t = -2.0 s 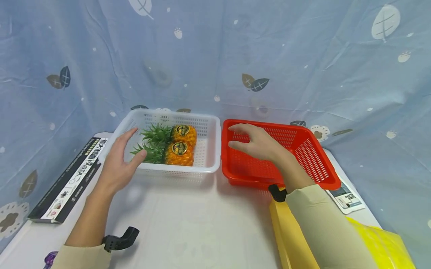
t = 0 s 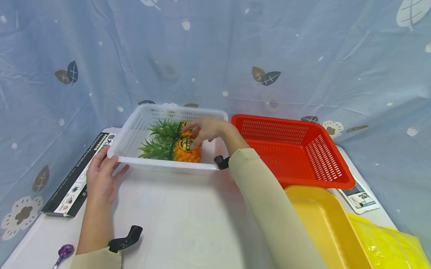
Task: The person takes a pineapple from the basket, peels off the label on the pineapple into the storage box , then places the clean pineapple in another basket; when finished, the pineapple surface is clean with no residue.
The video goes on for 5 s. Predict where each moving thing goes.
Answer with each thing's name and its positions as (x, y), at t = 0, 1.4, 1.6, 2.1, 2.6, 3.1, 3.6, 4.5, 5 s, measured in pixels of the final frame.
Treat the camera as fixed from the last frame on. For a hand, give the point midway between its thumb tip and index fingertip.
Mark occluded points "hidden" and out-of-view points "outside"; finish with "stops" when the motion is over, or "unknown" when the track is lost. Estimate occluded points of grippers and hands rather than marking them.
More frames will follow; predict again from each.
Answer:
toy pineapple: (179, 151) (177, 151) (177, 152) (178, 151) (175, 145) (180, 139) (188, 140) (209, 174) (218, 195)
round black and yellow label: (187, 144) (185, 147) (185, 147) (186, 146) (188, 139) (194, 133) (203, 134) (227, 168) (237, 187)
right hand: (186, 140) (184, 150) (183, 150) (183, 149) (184, 141) (191, 135) (201, 137) (226, 169) (234, 189)

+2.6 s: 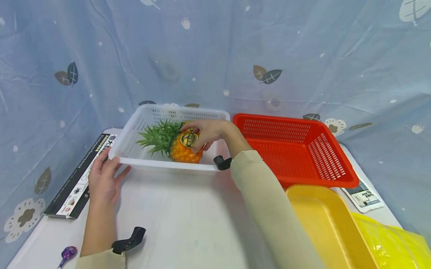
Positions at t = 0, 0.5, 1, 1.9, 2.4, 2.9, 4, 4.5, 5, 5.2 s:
toy pineapple: (177, 145) (181, 139) (189, 140) (210, 173) (220, 194) (224, 207) (225, 211) stops
round black and yellow label: (189, 139) (196, 133) (205, 134) (229, 167) (239, 187) (240, 200) stops
left hand: (113, 152) (113, 151) (113, 151) (113, 151) (113, 151) (113, 151) (98, 144) (164, 153) (219, 198) (224, 203)
right hand: (186, 142) (193, 135) (203, 137) (228, 169) (237, 189) (238, 202) stops

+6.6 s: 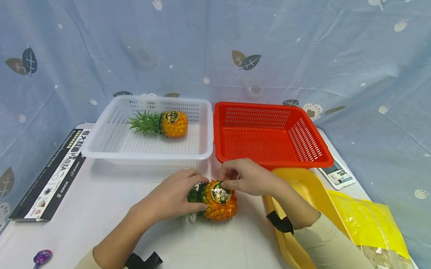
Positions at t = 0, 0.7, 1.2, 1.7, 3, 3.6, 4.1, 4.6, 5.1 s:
round black and yellow label: (221, 193) (227, 187) (254, 196) (283, 195) (280, 198) stops
right hand: (223, 187) (229, 181) (255, 187) (283, 187) (281, 191) (284, 193) (285, 189) (270, 183) (242, 184)

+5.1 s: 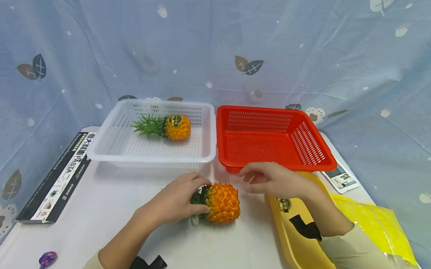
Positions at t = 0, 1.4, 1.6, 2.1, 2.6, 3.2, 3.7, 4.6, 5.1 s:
toy pineapple: (211, 203) (210, 202) (210, 203) (209, 202) (209, 202) (213, 198) (224, 187) (245, 147) (255, 133)
left hand: (211, 199) (210, 200) (210, 200) (210, 199) (210, 200) (189, 181) (160, 166) (102, 150) (88, 152)
right hand: (244, 186) (221, 199) (221, 198) (220, 201) (220, 203) (227, 197) (239, 185) (263, 146) (271, 131)

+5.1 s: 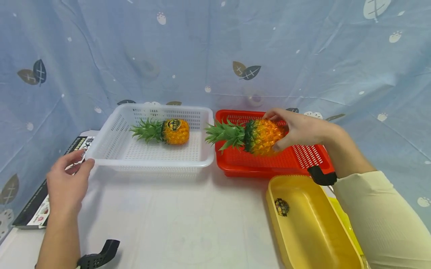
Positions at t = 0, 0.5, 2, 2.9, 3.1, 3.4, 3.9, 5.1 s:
toy pineapple: (253, 137) (262, 127) (260, 132) (262, 136) stops
right hand: (269, 134) (278, 125) (276, 130) (278, 134) (278, 133) (277, 132) (276, 127) (248, 111)

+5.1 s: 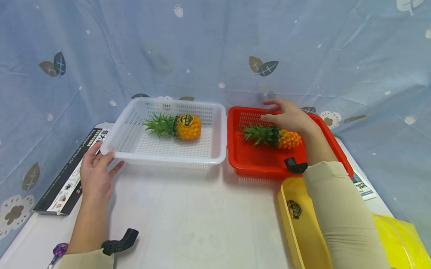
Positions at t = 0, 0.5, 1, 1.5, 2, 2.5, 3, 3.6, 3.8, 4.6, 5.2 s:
right hand: (263, 109) (240, 108) (220, 103) (197, 101) (193, 105) (190, 120) (190, 124) (190, 125) (190, 126) (189, 120) (194, 117)

